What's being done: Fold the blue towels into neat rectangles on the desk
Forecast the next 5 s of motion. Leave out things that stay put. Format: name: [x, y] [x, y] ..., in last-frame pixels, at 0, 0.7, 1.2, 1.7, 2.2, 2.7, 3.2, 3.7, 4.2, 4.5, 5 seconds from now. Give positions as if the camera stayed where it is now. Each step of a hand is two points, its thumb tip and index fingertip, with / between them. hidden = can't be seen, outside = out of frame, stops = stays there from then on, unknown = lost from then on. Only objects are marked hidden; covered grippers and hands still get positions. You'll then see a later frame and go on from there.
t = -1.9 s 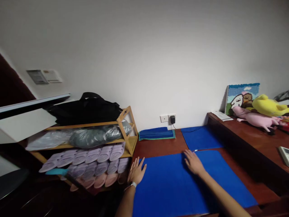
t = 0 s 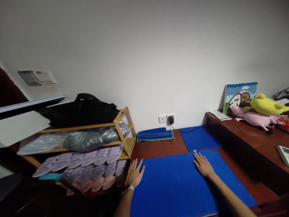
right hand: [194, 161]/[193, 154] [199, 157]/[197, 150] [174, 164]/[173, 156] [214, 158]/[213, 152] [172, 182]/[172, 169] [165, 184]/[167, 171] [227, 175]/[223, 165] [164, 204]/[165, 184] unknown

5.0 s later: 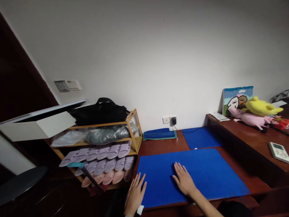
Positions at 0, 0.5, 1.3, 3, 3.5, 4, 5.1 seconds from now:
blue towel: [186, 177] [186, 177] [186, 177] [186, 177] [186, 177] [180, 172] [163, 179]
left hand: [145, 182]/[145, 173] [144, 182]/[145, 173] [142, 171]/[143, 167] [186, 163]/[187, 161] unknown
right hand: [174, 175]/[174, 164] [197, 166]/[199, 158] [207, 161]/[208, 155] [216, 152]/[213, 148] [218, 149]/[214, 148] [213, 143]/[211, 145] [143, 162]/[142, 161]

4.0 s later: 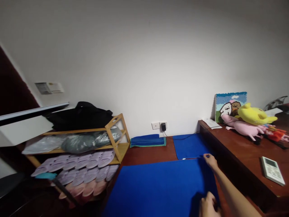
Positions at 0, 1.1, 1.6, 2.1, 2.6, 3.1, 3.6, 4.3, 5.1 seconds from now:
blue towel: [163, 190] [144, 196] [144, 193] [131, 199] [114, 192] outside outside [153, 193] [151, 196]
right hand: [203, 155]/[202, 156] [125, 175]/[124, 174] [125, 173]/[124, 173] [123, 165]/[125, 165] [152, 151]/[157, 148] [173, 167]/[176, 160] [203, 202]/[196, 200] [164, 153]/[162, 150] [170, 178]/[171, 169]

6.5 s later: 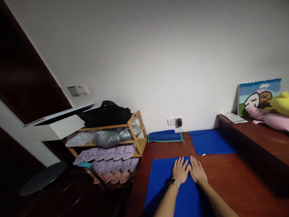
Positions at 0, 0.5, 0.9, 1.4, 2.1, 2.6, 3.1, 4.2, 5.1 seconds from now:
left hand: [187, 166]/[187, 159] [163, 162]/[161, 156] [163, 162]/[162, 156] [176, 158]/[174, 152] [166, 164]/[163, 157] [161, 164]/[158, 157] [171, 161]/[168, 155] [163, 163]/[160, 156] [191, 169]/[188, 160]

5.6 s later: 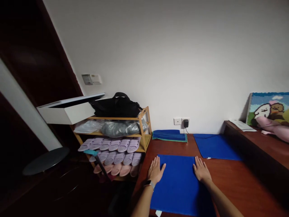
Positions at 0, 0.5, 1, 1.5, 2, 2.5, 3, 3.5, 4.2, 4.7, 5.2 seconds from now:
left hand: [164, 163]/[159, 156] [165, 162]/[160, 155] [188, 168]/[184, 158] [175, 173]/[168, 164] [165, 174]/[159, 165] [181, 176]/[176, 165] [180, 183]/[174, 171] [164, 184]/[159, 173] [187, 189]/[183, 174] [177, 195]/[172, 180] [158, 194]/[154, 181]
right hand: [194, 163]/[196, 156] [197, 174]/[199, 166] [197, 174]/[196, 165] [197, 174]/[197, 165] [198, 179]/[199, 170] [199, 183]/[200, 173] [199, 183]/[200, 173] [200, 193]/[200, 181] [200, 196]/[200, 184] [200, 198]/[201, 185] [202, 204]/[202, 189]

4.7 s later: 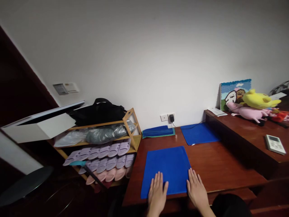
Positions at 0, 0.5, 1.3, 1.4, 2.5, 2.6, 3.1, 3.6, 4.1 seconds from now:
left hand: [166, 184]/[162, 173] [150, 187]/[146, 177] [190, 189]/[188, 175] [193, 191]/[190, 177] [171, 189]/[168, 179] [181, 181]/[178, 168] [164, 167]/[159, 160] [155, 168]/[150, 162] [166, 161]/[163, 153]
right hand: [187, 181]/[188, 171] [188, 186]/[189, 174] [190, 189]/[188, 178] [190, 188]/[187, 178] [182, 167]/[184, 159] [183, 168]/[184, 160] [183, 168]/[184, 159] [181, 160]/[182, 153] [181, 158]/[182, 151]

